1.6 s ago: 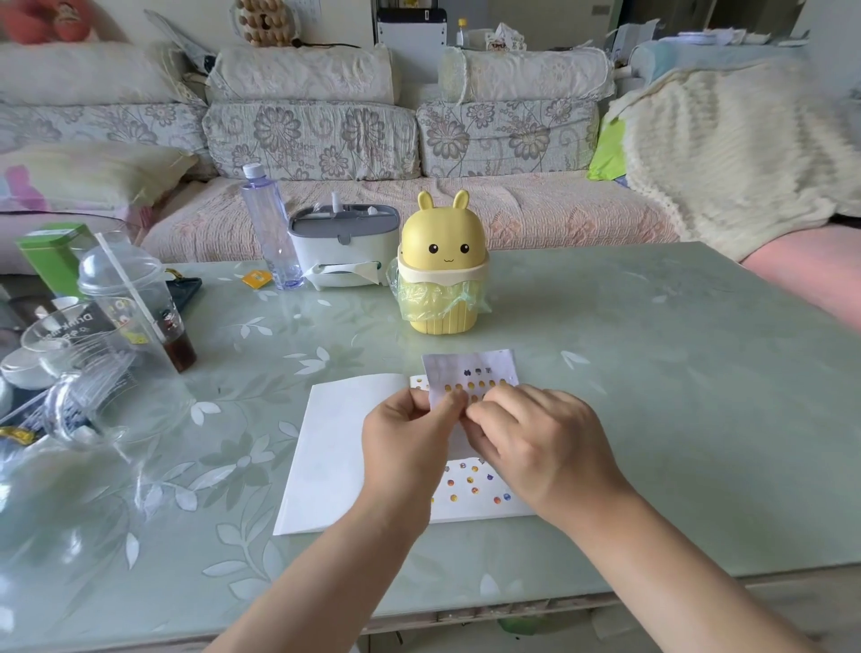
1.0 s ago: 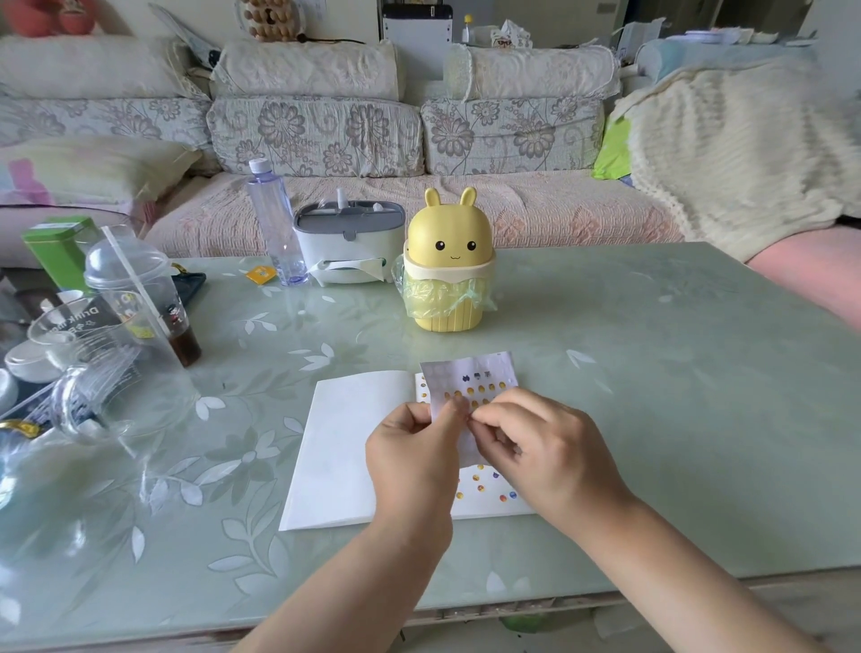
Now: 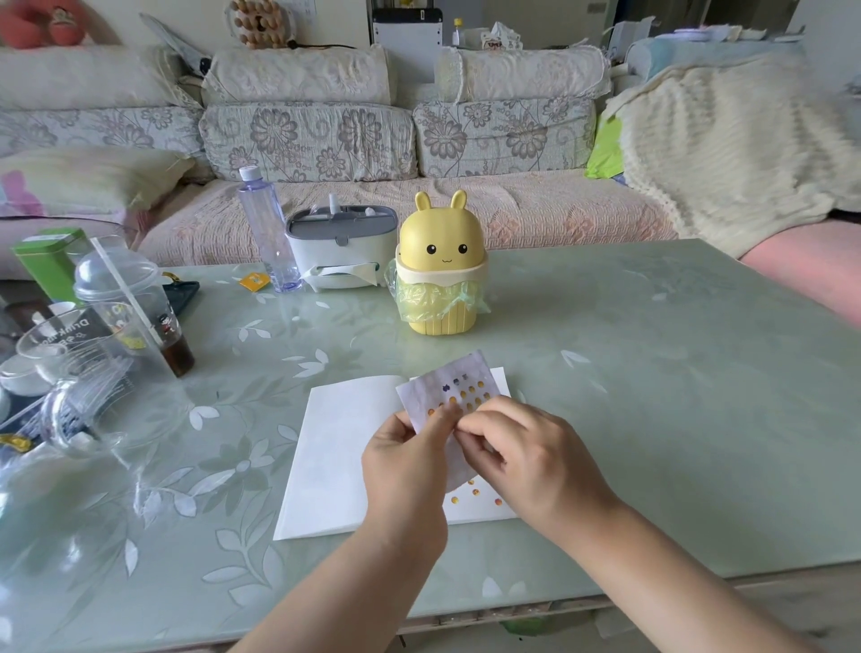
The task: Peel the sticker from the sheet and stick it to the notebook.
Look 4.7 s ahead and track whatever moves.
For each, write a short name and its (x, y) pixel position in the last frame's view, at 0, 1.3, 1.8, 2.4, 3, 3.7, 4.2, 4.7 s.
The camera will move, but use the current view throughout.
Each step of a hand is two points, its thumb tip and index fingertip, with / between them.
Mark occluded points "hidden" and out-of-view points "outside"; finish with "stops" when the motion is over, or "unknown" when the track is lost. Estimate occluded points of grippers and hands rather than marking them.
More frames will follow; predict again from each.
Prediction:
pale purple sticker sheet: (453, 400) (427, 399) (450, 405) (471, 404) (459, 410) (448, 403) (452, 398) (482, 409)
left hand: (456, 406)/(450, 420) (412, 380)/(411, 389) (433, 384)/(441, 393) (451, 385)/(467, 409) (455, 399)/(473, 412) (419, 380)/(425, 405) (426, 373)/(432, 397) (458, 391)/(474, 410)
right hand: (465, 416)/(468, 429) (534, 512)/(506, 486) (550, 455)/(542, 462) (482, 398)/(471, 390) (470, 398)/(464, 407) (513, 398)/(515, 414) (542, 492)/(555, 502) (506, 390)/(494, 386)

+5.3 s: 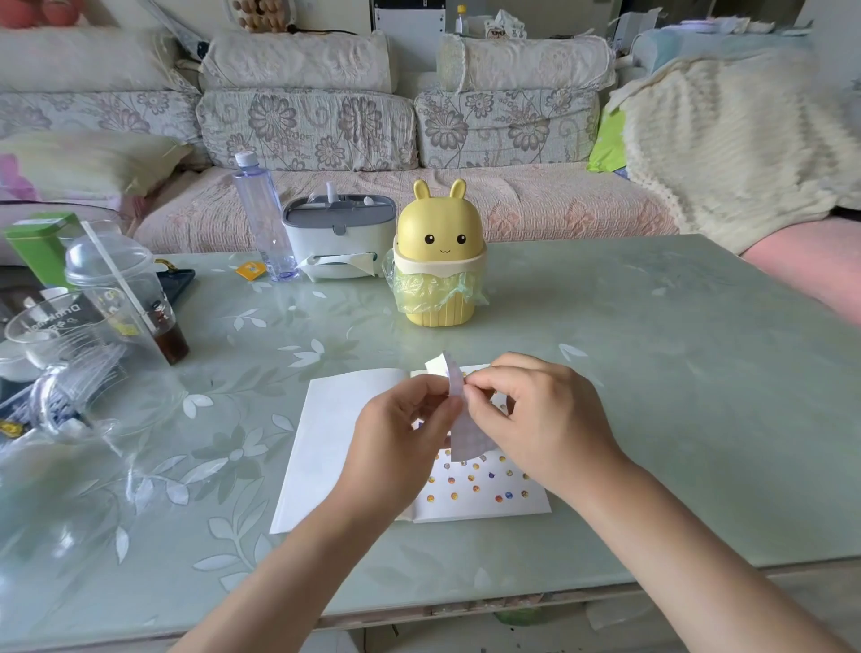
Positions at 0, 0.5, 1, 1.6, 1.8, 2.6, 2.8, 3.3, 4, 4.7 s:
pale purple sticker sheet: (463, 408) (470, 412) (460, 415) (433, 418) (415, 410) (387, 411) (381, 411) (405, 447) (406, 445) (380, 441)
left hand: (449, 399)/(467, 396) (453, 403)/(467, 399) (444, 400)/(457, 396) (425, 393)/(428, 395) (401, 384)/(408, 398) (377, 384)/(375, 390) (366, 396)/(366, 354) (364, 461)/(383, 463) (363, 472)/(390, 461) (354, 446)/(345, 435)
right hand: (474, 385)/(478, 404) (477, 382)/(470, 392) (465, 373)/(460, 384) (434, 375)/(436, 388) (414, 373)/(413, 385) (384, 365)/(390, 379) (376, 383)/(389, 389) (379, 448)/(382, 458) (374, 466)/(376, 477) (444, 430)/(442, 442)

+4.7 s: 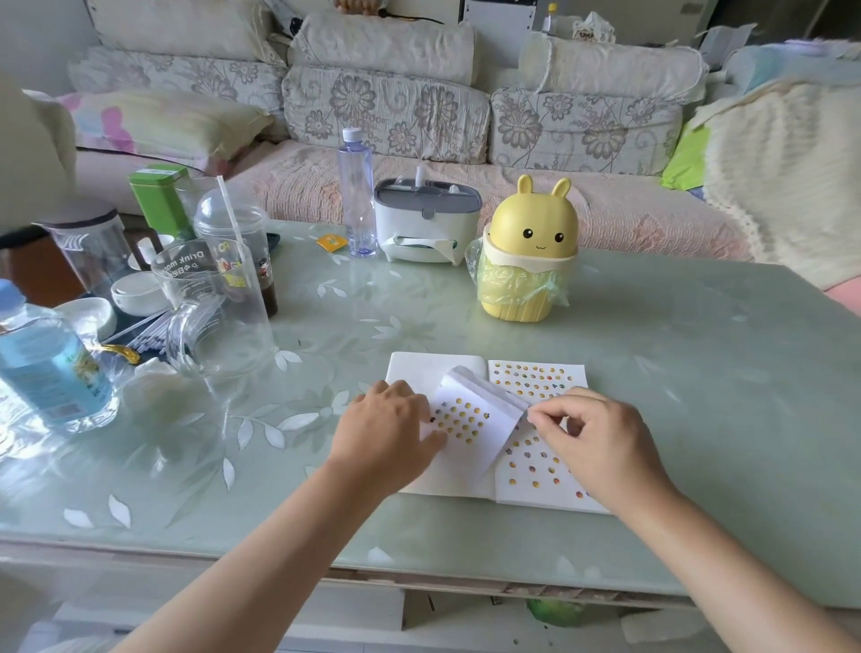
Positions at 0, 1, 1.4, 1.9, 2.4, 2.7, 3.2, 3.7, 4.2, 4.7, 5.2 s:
pale purple sticker sheet: (467, 420) (496, 423) (498, 424) (488, 424) (475, 390) (477, 387) (481, 384) (500, 376) (503, 383) (515, 392) (514, 397)
left hand: (444, 420)/(432, 409) (486, 423)/(486, 407) (485, 423)/(487, 408) (480, 439)/(447, 399) (467, 386)/(484, 398) (475, 378)/(498, 391) (497, 388)/(509, 393) (503, 384)/(512, 393) (514, 387)/(533, 390) (515, 382)/(525, 390) (514, 394)/(531, 401)
right hand: (537, 419)/(536, 430) (576, 515)/(558, 508) (603, 517)/(552, 505) (515, 426)/(504, 412) (492, 394)/(484, 391) (496, 382)/(488, 377) (506, 384)/(507, 393) (527, 378)/(520, 388) (536, 385)/(540, 403) (534, 382)/(525, 386) (529, 384)/(529, 392)

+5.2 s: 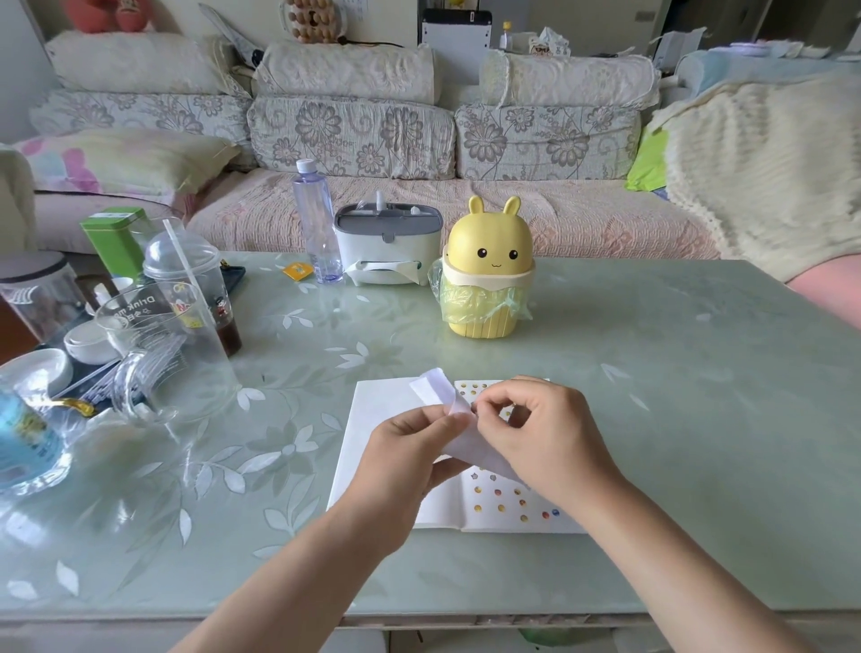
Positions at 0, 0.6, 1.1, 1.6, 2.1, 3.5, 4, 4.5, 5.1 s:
pale purple sticker sheet: (464, 424) (441, 404) (443, 382) (442, 406) (439, 398) (460, 419) (457, 429) (454, 439) (452, 458)
left hand: (464, 421)/(480, 428) (440, 400)/(462, 415) (443, 397)/(459, 406) (453, 408)/(467, 420) (444, 406)/(463, 419) (459, 404)/(464, 421) (451, 405)/(464, 416) (455, 408)/(463, 416) (445, 410)/(451, 414)
right hand: (479, 409)/(479, 417) (464, 405)/(460, 398) (464, 401)/(456, 395) (470, 408)/(474, 430) (473, 408)/(467, 422) (464, 412)/(452, 389) (469, 398)/(464, 402) (475, 401)/(473, 417) (464, 394)/(467, 407)

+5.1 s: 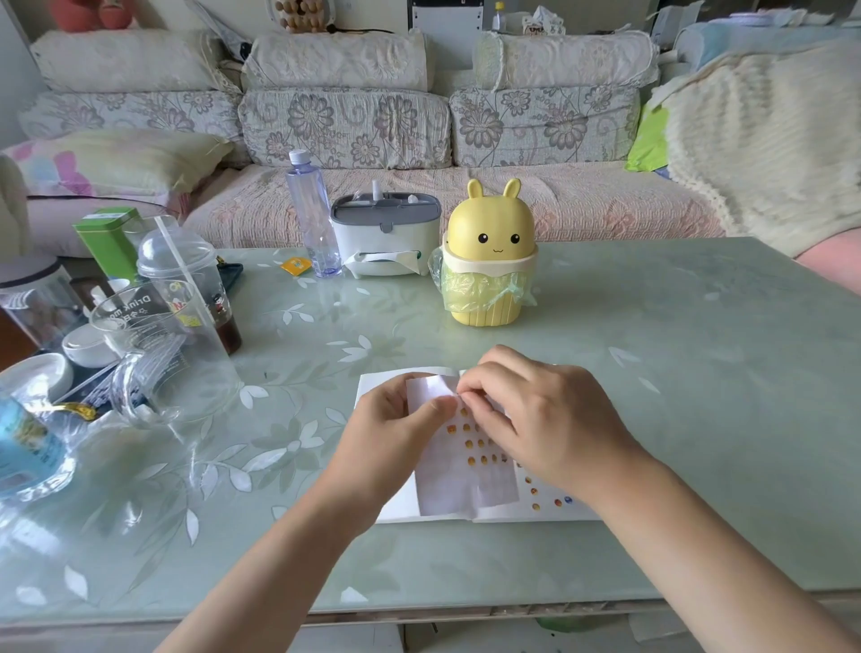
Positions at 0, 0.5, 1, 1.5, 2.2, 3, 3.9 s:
pale purple sticker sheet: (460, 448) (444, 488) (424, 471) (427, 463) (464, 433) (506, 402) (468, 396)
left hand: (451, 400)/(457, 403) (434, 467)/(405, 405) (405, 437)/(420, 438) (424, 440)/(418, 378) (454, 401)/(454, 371) (482, 384)/(491, 348) (450, 380)/(410, 336)
right hand: (470, 382)/(473, 395) (425, 432)/(424, 442) (425, 429)/(426, 433) (432, 407)/(434, 423) (487, 399)/(490, 412) (572, 497)/(580, 500) (587, 503)/(566, 500)

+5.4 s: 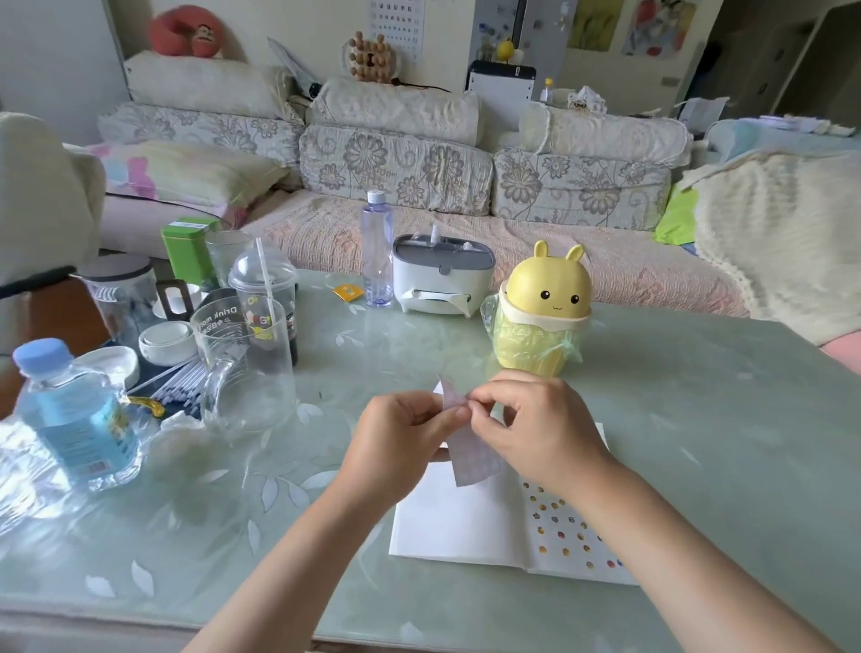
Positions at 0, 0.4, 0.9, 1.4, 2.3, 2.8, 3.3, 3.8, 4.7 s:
pale purple sticker sheet: (467, 434) (486, 433) (483, 430) (479, 399) (472, 435) (422, 466) (411, 460) (361, 401) (409, 415)
left hand: (458, 409)/(467, 415) (479, 414)/(492, 412) (475, 413)/(495, 421) (506, 400)/(520, 409) (460, 403)/(467, 412) (409, 449)/(406, 442) (397, 434)/(403, 411) (350, 396)/(313, 344) (412, 402)/(421, 411)
right hand: (472, 403)/(471, 414) (499, 404)/(493, 406) (493, 406)/(485, 413) (511, 396)/(501, 403) (476, 395)/(472, 406) (417, 422)/(418, 434) (407, 417)/(412, 433) (434, 460)/(447, 474) (422, 401)/(412, 398)

